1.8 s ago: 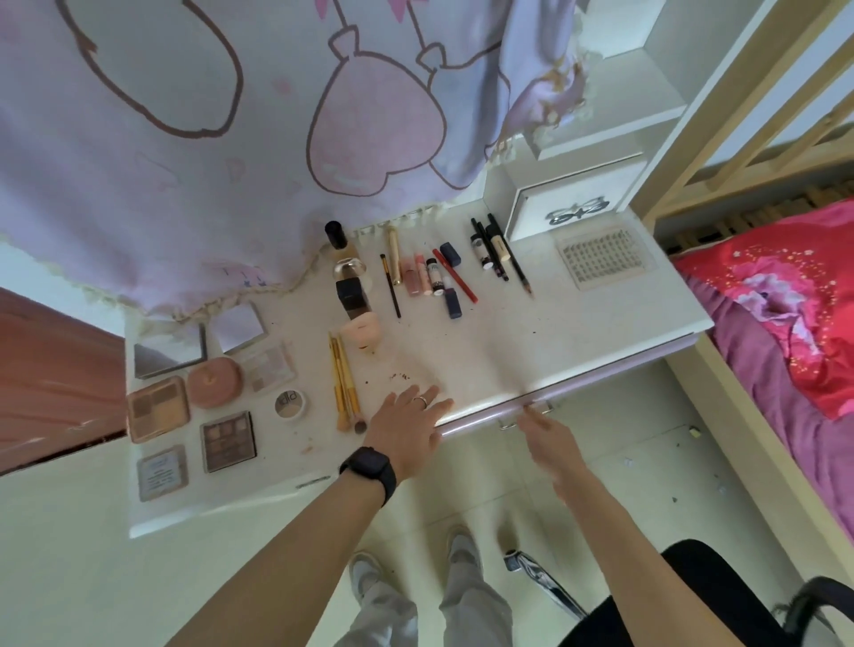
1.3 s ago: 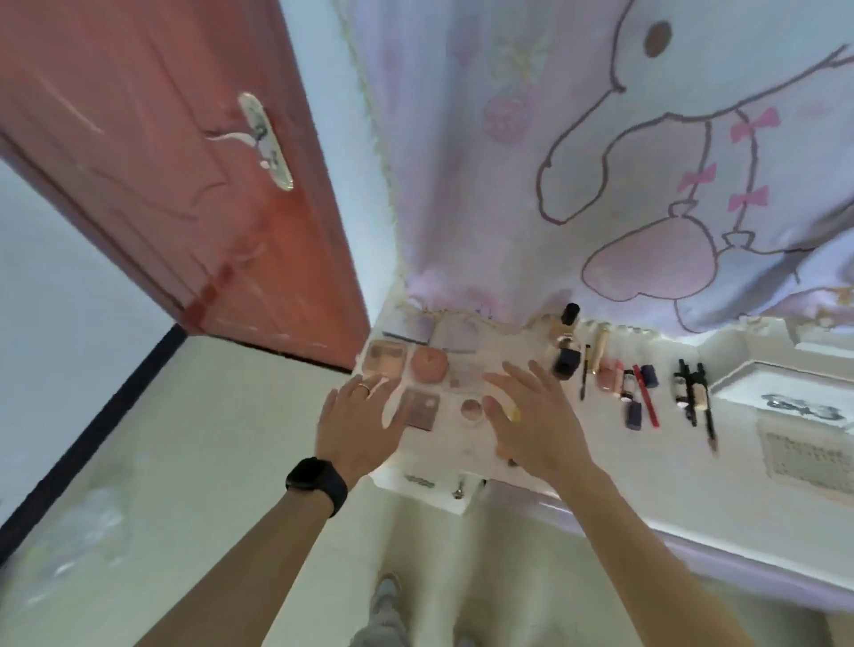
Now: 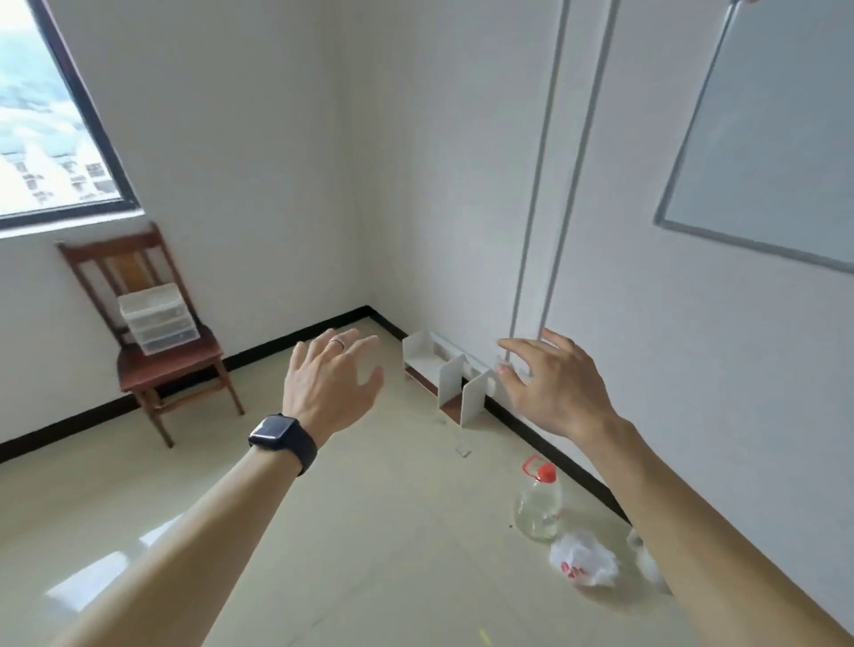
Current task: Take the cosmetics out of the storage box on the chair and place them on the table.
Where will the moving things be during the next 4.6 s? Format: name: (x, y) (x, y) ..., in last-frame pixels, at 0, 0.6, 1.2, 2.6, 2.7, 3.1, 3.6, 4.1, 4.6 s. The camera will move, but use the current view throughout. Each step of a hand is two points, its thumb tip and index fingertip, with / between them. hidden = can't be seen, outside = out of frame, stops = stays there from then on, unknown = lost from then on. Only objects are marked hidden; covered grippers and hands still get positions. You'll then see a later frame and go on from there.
left hand: (379, 367)/(374, 336) (238, 294)/(224, 280) (144, 274)/(136, 268) (125, 300)/(128, 293) (125, 303)/(130, 297) (126, 306)/(129, 299) stops
right hand: (503, 363)/(500, 338) (325, 266)/(319, 255) (215, 256)/(213, 251) (155, 301)/(155, 310) (158, 302)/(155, 311) (163, 306)/(159, 314) (162, 314)/(163, 322) (164, 327)/(176, 325) (165, 329)/(173, 327)

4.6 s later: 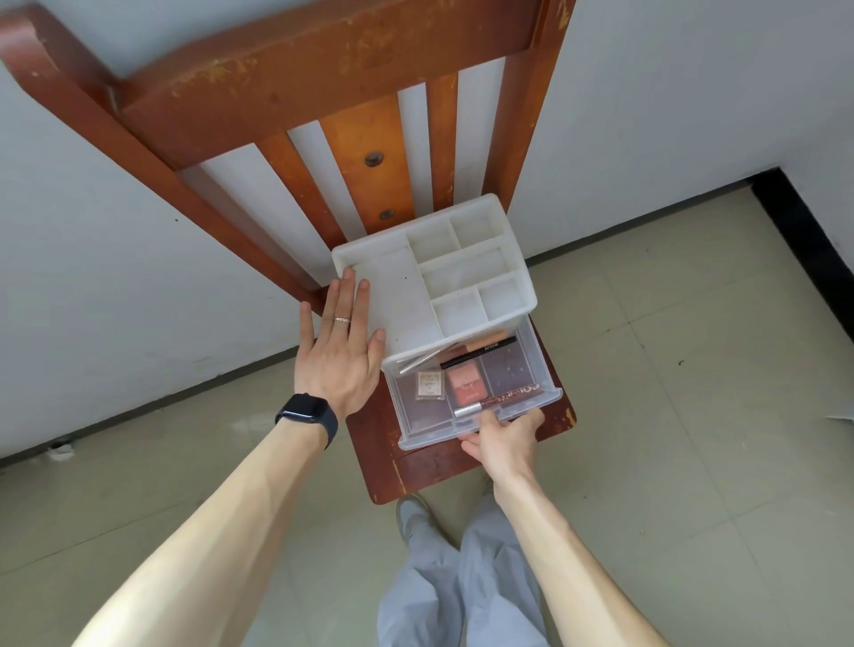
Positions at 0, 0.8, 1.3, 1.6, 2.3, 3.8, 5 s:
pink square blush compact: (467, 383) (467, 383) (467, 383) (456, 384) (422, 386) hidden hidden
black cosmetic pencil: (478, 352) (478, 352) (494, 350) (501, 353) (520, 365) hidden hidden
peach cosmetic tube: (486, 340) (486, 340) (499, 346) (508, 350) (535, 362) hidden hidden
left hand: (374, 327)/(358, 280) (407, 365)/(395, 331) (450, 393)/(467, 386) (457, 386)/(447, 388) (424, 392)/(416, 377) unknown
right hand: (491, 415)/(511, 407) (495, 409)/(500, 430) (506, 392)/(478, 336) (495, 377)/(479, 358) (543, 389)/(538, 398) unknown

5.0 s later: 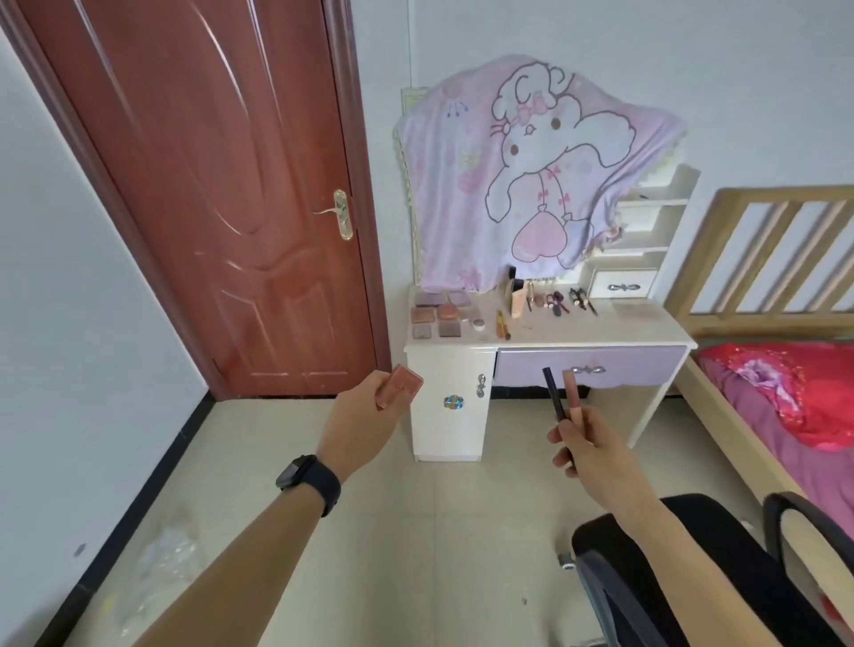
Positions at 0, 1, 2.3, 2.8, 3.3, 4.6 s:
pink square blush compact: (399, 388) (474, 324) (478, 338) (478, 338) (478, 338) hidden
black cosmetic pencil: (554, 395) (528, 319) (570, 295) (562, 296) (563, 293) hidden
peach cosmetic tube: (572, 395) (534, 318) (575, 296) (566, 293) (566, 288) hidden
left hand: (409, 388)/(402, 398) (483, 312)/(474, 326) (499, 305)/(494, 297) (501, 305)/(494, 299) (499, 296)/(495, 293) (291, 526)/(244, 560)
right hand: (562, 423)/(554, 424) (535, 334)/(534, 334) (574, 303)/(573, 307) (567, 305)/(569, 303) (562, 304)/(564, 300) (293, 408)/(270, 416)

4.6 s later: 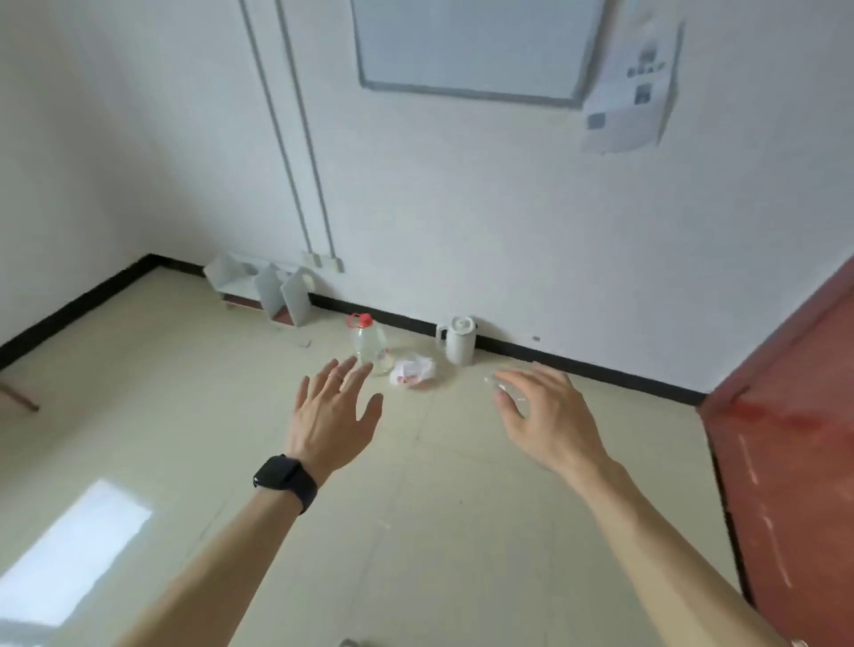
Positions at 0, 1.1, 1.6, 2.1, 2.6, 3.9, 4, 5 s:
left hand: (377, 396)/(368, 366) outside outside outside outside outside outside outside
right hand: (500, 394)/(497, 375) outside outside outside outside outside outside outside

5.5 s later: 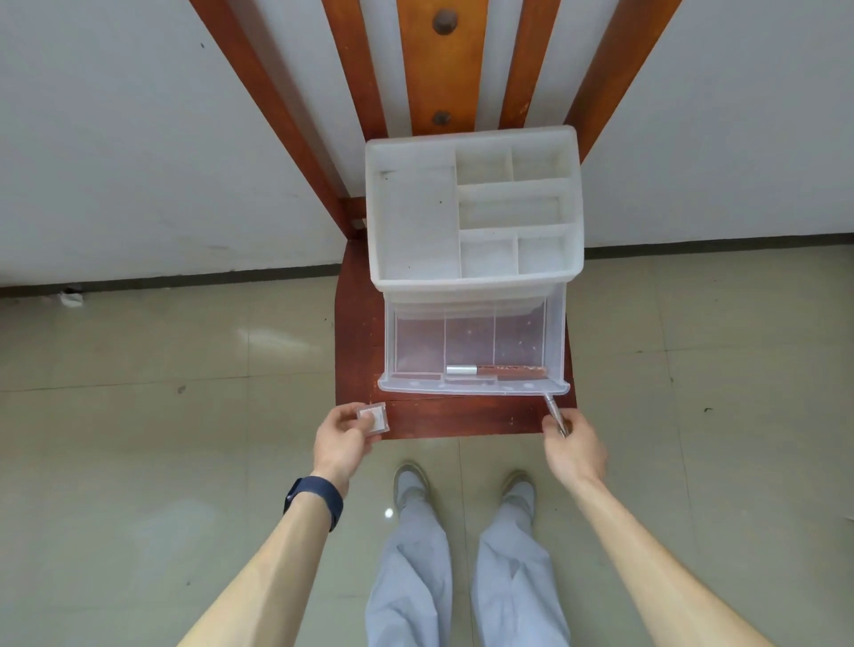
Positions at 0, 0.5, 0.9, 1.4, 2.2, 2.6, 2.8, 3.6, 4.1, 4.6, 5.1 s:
clear plastic storage box drawer: (474, 347) (474, 347) (474, 347) (474, 347) (474, 347) (474, 347) (474, 347) (487, 342) (487, 316) (469, 300) (470, 312)
small clear square eyeshadow case: (374, 419) (385, 406) stops
slim silver cosmetic pen: (556, 415) (544, 404) (554, 396) stops
reddish lip gloss with silver cap: (496, 371) (496, 371) (496, 371) (479, 368) (617, 343) (550, 363) (552, 365) (561, 367) stops
left hand: (366, 418)/(365, 410) (381, 401)/(365, 393) (353, 385)/(344, 373) (420, 389)/(411, 344) (464, 357)/(452, 291) (486, 307)/(482, 249) (486, 306)/(483, 247) (432, 308)/(439, 257) (425, 313)/(433, 258) (394, 325)/(425, 262) (391, 410)/(385, 360)
right hand: (552, 419)/(551, 418) (536, 399)/(545, 391) (579, 389)/(586, 373) (488, 384)/(479, 351) (620, 353)/(616, 336) (558, 373)/(552, 358) (554, 377)/(556, 355) (485, 383)/(509, 371) (490, 332)/(550, 313) (456, 337)/(507, 282) (540, 405)/(550, 382)

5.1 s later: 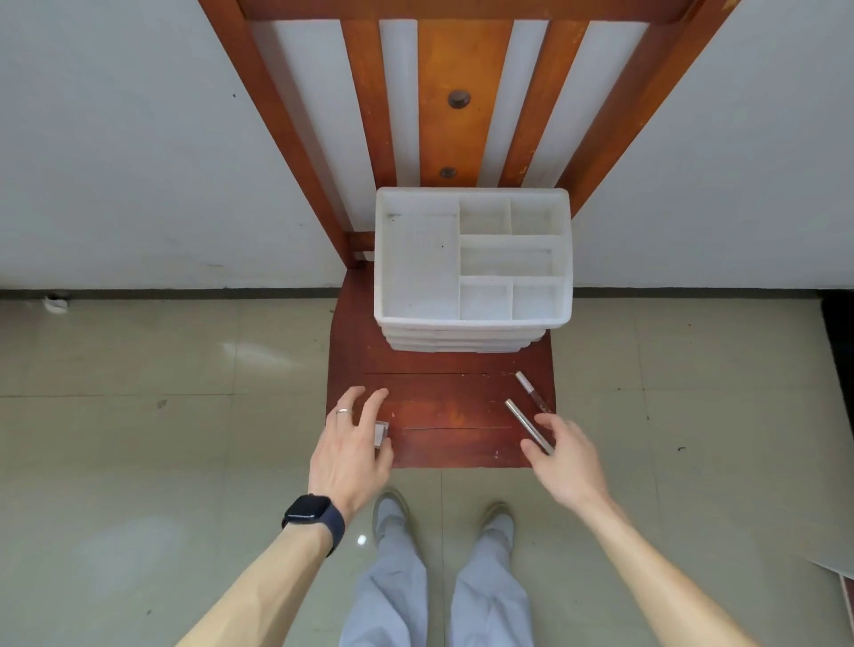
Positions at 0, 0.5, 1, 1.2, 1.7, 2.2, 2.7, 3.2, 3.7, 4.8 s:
small clear square eyeshadow case: (379, 434) (377, 430) (411, 416) (453, 416) (806, 462) hidden hidden hidden hidden hidden
slim silver cosmetic pen: (528, 426) (522, 415) (526, 418) (556, 424) outside hidden hidden hidden hidden hidden
reddish lip gloss with silver cap: (536, 396) (528, 408) (535, 419) (568, 433) outside hidden hidden hidden hidden hidden
left hand: (383, 440)/(380, 391) (382, 437)/(371, 419) (423, 424)/(414, 404) (469, 422)/(467, 411) (822, 519)/(811, 387) unknown
right hand: (525, 441)/(535, 419) (526, 428)/(536, 412) (530, 437)/(531, 433) (560, 448)/(552, 445) outside/(809, 467) unknown

